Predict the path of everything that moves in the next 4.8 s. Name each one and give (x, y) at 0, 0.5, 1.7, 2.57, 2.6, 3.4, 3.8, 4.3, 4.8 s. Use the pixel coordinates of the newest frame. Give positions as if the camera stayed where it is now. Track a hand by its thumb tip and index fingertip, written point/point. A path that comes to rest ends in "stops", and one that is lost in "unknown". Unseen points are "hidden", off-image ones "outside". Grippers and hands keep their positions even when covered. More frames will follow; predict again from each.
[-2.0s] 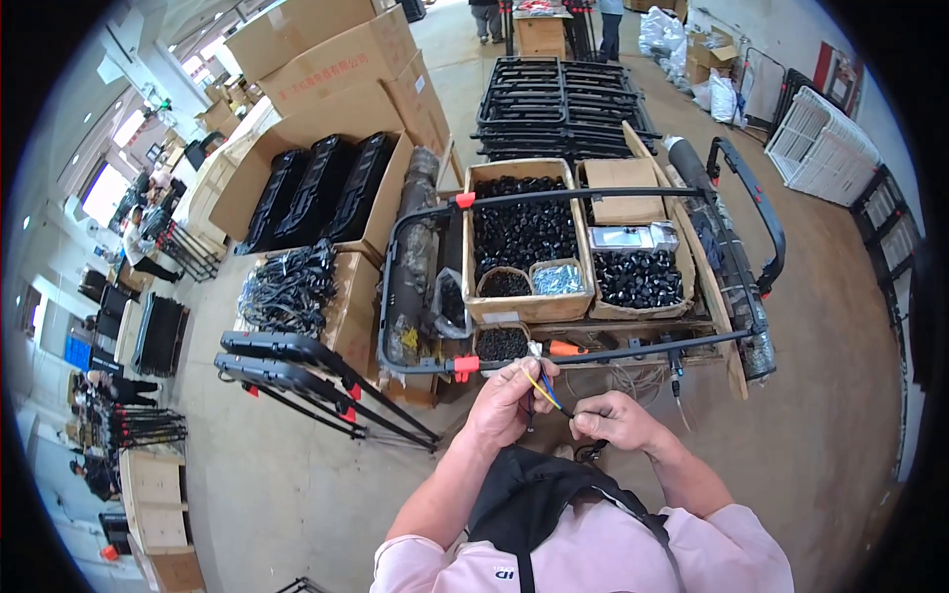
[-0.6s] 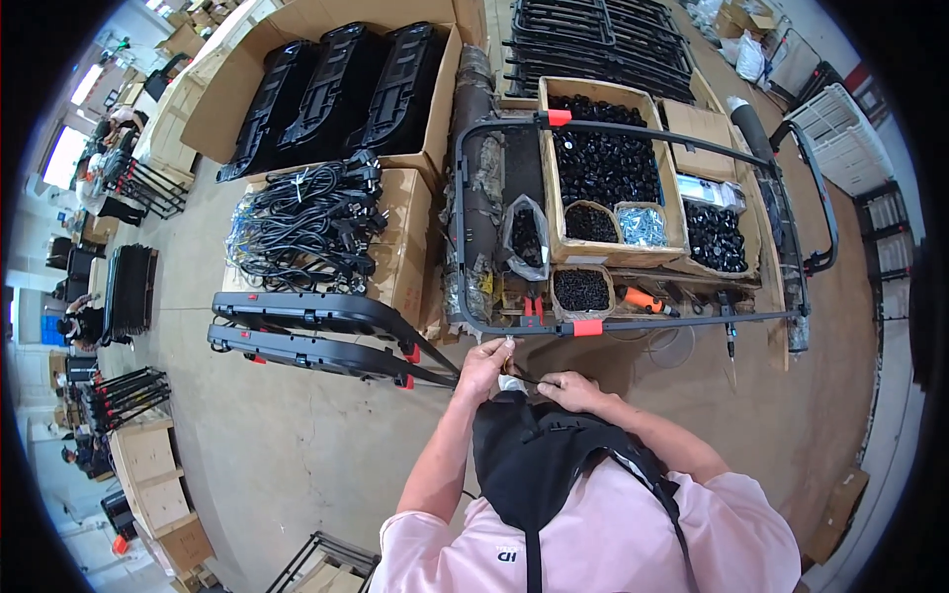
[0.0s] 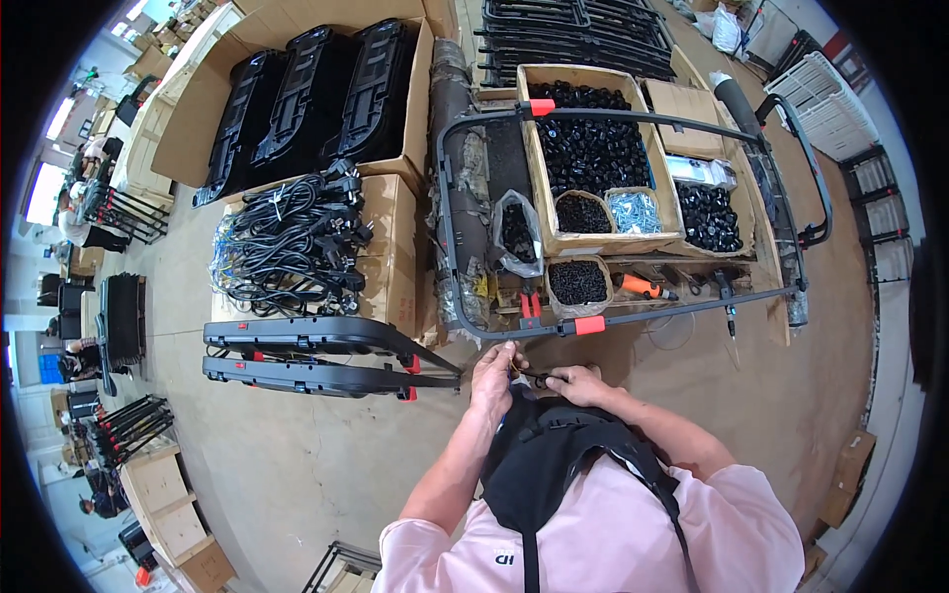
black power cord with colored wire ends: (534, 378) (534, 377) (541, 385) (541, 379) (541, 379) (518, 382) (516, 378) (508, 373) (505, 308)
left hand: (510, 344)/(517, 347) (511, 347)/(517, 354) (510, 359)/(518, 363) (512, 353)/(519, 363) (512, 353)/(519, 363) (490, 393)/(498, 389) (521, 418)/(527, 416) (507, 410)/(511, 404) (502, 362)/(503, 355)
right hand: (547, 383)/(549, 384) (543, 390)/(542, 387) (538, 401)/(536, 404) (536, 407)/(535, 403) (536, 406)/(535, 404) (518, 384)/(514, 393) (515, 380)/(522, 385) (513, 320)/(523, 318) (503, 228)/(495, 238)

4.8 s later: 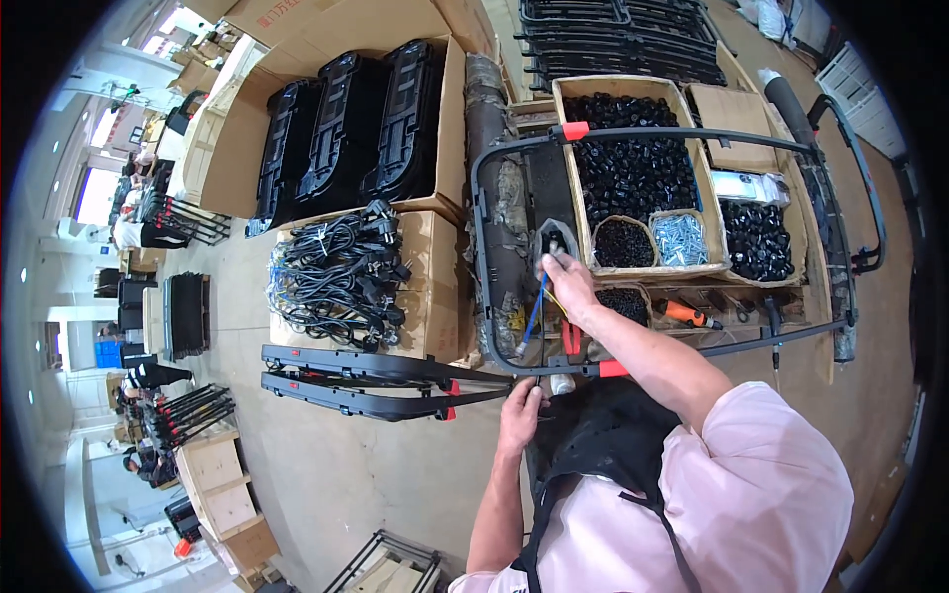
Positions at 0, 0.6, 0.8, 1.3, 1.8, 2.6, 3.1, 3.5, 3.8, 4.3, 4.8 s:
black power cord with colored wire ends: (543, 338) (542, 350) (543, 343) (539, 349) (542, 348) (545, 350) (547, 350) (548, 347) (549, 368) (545, 368) (537, 381)
small black cord clip: hidden hidden hidden hidden hidden hidden (563, 264) (593, 408) (553, 374) (548, 374) (542, 377)
left hand: (537, 389)/(540, 381) (540, 378)/(556, 377) (541, 377)/(556, 382) (549, 380)/(557, 380) (547, 375)/(556, 377) (550, 375)/(558, 377) (550, 371)/(557, 372) (547, 370)/(550, 374) (545, 369)/(548, 371) (546, 374)/(553, 381) (541, 382)/(544, 379)
right hand: (542, 259)/(536, 267) (540, 301)/(540, 314) (526, 300)/(529, 317) (510, 295)/(521, 310) (538, 266)/(542, 269) (564, 273)/(567, 271) (561, 273)/(563, 268) (592, 398)/(590, 392) (558, 370)/(554, 375) (554, 373)/(550, 375) (538, 387)/(529, 376)

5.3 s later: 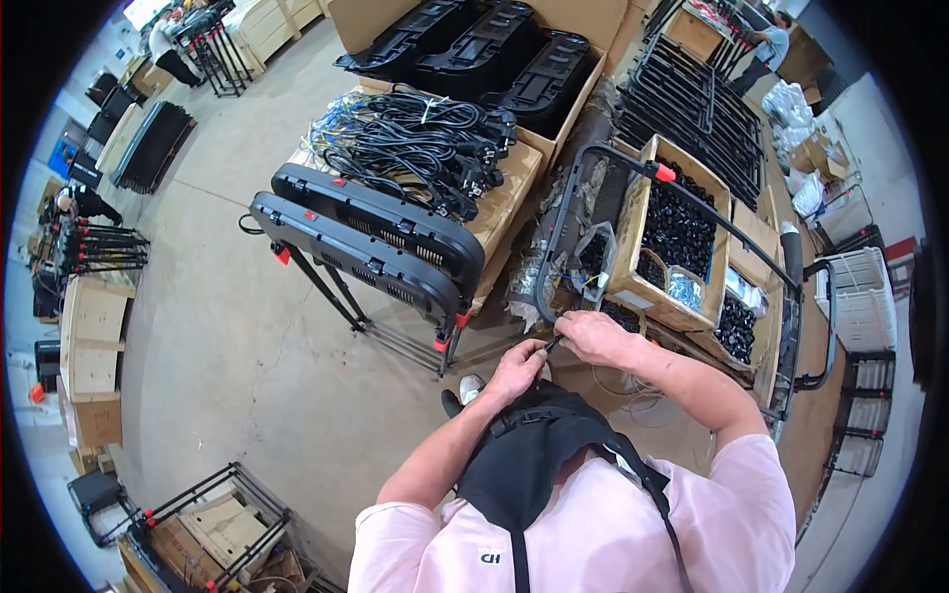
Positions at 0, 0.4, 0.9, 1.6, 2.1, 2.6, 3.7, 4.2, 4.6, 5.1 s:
red-handled pliers: (576, 322) (576, 322) (576, 322) (576, 322) (571, 332) (561, 380) (562, 385) (562, 373) stops
left hand: (545, 353)/(550, 352) (544, 348)/(548, 353) (544, 347)/(548, 353) (536, 358)/(538, 363) (549, 360)/(553, 365) (544, 349)/(545, 355) (547, 330)/(546, 339) (575, 309)/(556, 304) stops
right hand: (565, 344)/(566, 334) (561, 349)/(555, 340) (559, 346)/(556, 340) (559, 369)/(570, 357) (560, 346)/(560, 356) (554, 406)/(573, 377) (551, 409)/(577, 367) (544, 393)/(568, 356) (531, 382)/(561, 349) (538, 389)/(564, 352)

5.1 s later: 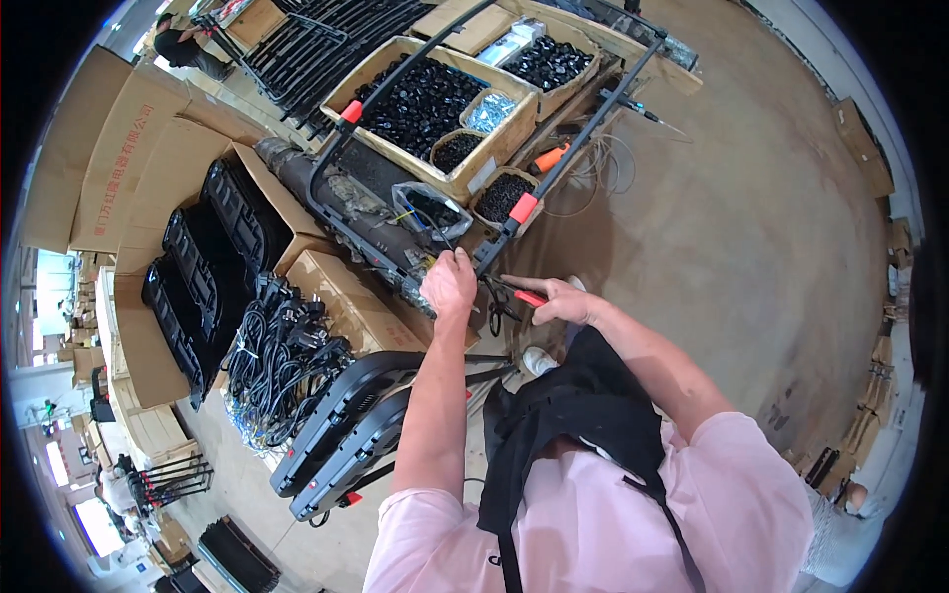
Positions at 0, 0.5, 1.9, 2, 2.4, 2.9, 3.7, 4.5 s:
red-handled pliers: (523, 295) (521, 290) (492, 254) stops
black vented plastic cover: (193, 271) (193, 271) (193, 271) (191, 271) (179, 255) (366, 205) (390, 224) (370, 221)
left hand: (461, 250)/(456, 267) (458, 253)/(454, 270) (228, 297)/(215, 303) (228, 301)/(216, 307) (199, 283)/(192, 290) (418, 277)/(418, 285) (445, 300)/(418, 299) (519, 229)/(521, 210)
right hand: (534, 321)/(505, 281) (545, 302)/(531, 290) (561, 257)/(561, 260) (588, 238)/(586, 240) (566, 214)/(553, 208) (383, 201)/(387, 200) (429, 227)/(430, 218) (595, 207)/(595, 219)

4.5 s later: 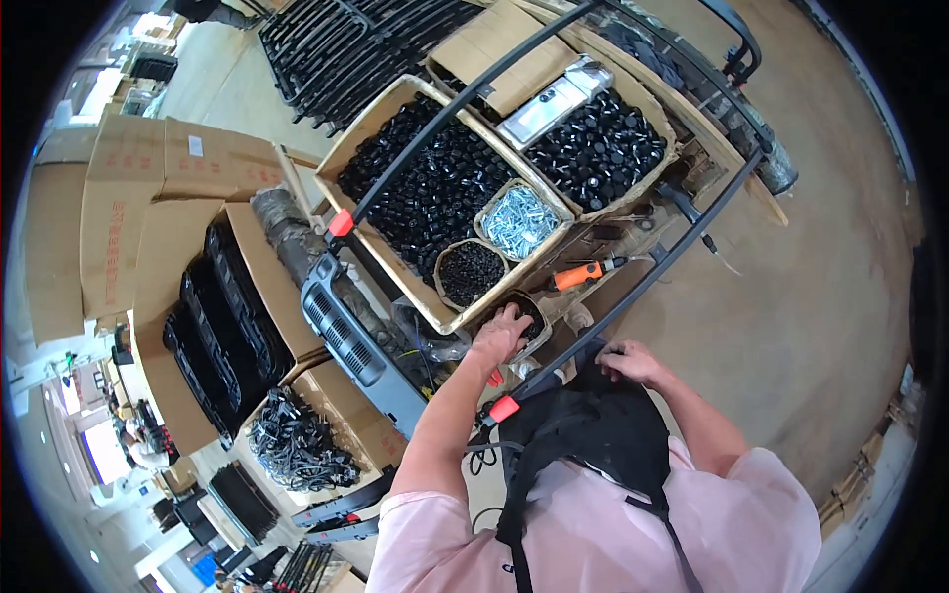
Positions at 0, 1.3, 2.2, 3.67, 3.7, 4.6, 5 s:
orange pneumatic screwdriver: (578, 274) (633, 309) (609, 360) (392, 431) (385, 428) (318, 403) (319, 408)
handful of black screws: hidden (509, 331) (493, 343) (432, 392) (430, 389) stops
left hand: (524, 345)/(532, 323) (517, 316)/(521, 321) (474, 328)/(488, 320) (398, 383)/(409, 373) (398, 381)/(409, 372) (415, 380)/(423, 366) (415, 380)/(422, 363)
right hand: (602, 361)/(600, 366) (626, 302)/(615, 300) (592, 359)/(597, 305) (416, 416)/(389, 389) (409, 415)/(383, 386) (341, 397)/(322, 374) (342, 400)/(327, 384)

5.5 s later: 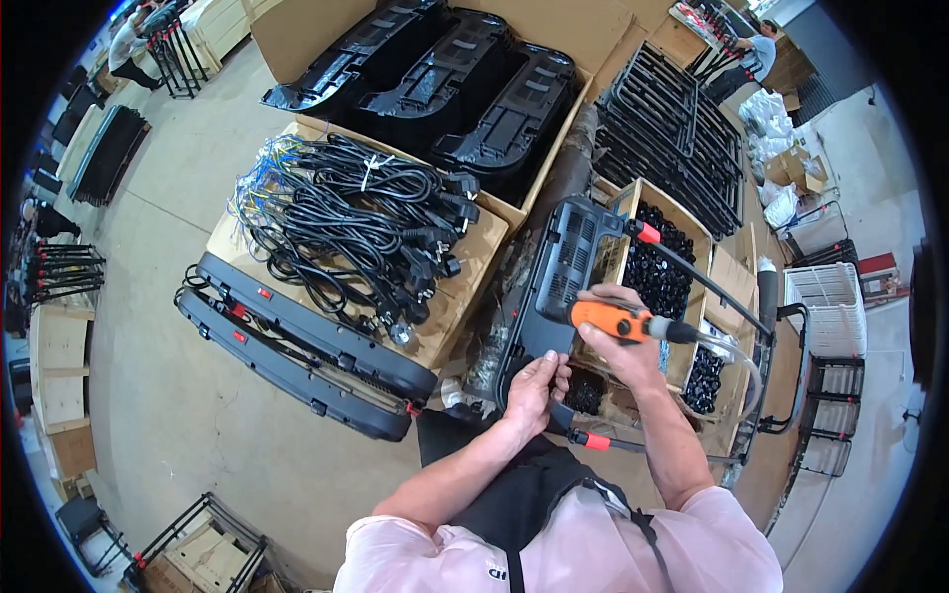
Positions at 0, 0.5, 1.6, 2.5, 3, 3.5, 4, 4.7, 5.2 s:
orange pneumatic screwdriver: (612, 320) (656, 444) (623, 446) (602, 454) (612, 467) (595, 457) (568, 449) (566, 442) (585, 448)
handful of black screws: (555, 381) (560, 438) hidden (520, 464) (530, 452) (530, 448) (523, 462) (514, 458) (513, 444)
left hand: (552, 356)/(565, 360) (556, 411)/(570, 412) (558, 403)/(561, 390) (527, 436)/(535, 439) (528, 422)/(541, 426) (522, 421)/(541, 428) (525, 438)/(541, 441) (515, 433)/(531, 435) (511, 413)/(524, 420)
right hand: (582, 332)/(596, 294) (631, 453)/(647, 420) (599, 455)/(614, 424) (584, 462)/(588, 439) (585, 476)/(598, 446) (569, 465)/(580, 434) (547, 456)/(552, 432) (548, 452)/(551, 426) (556, 455)/(564, 424)

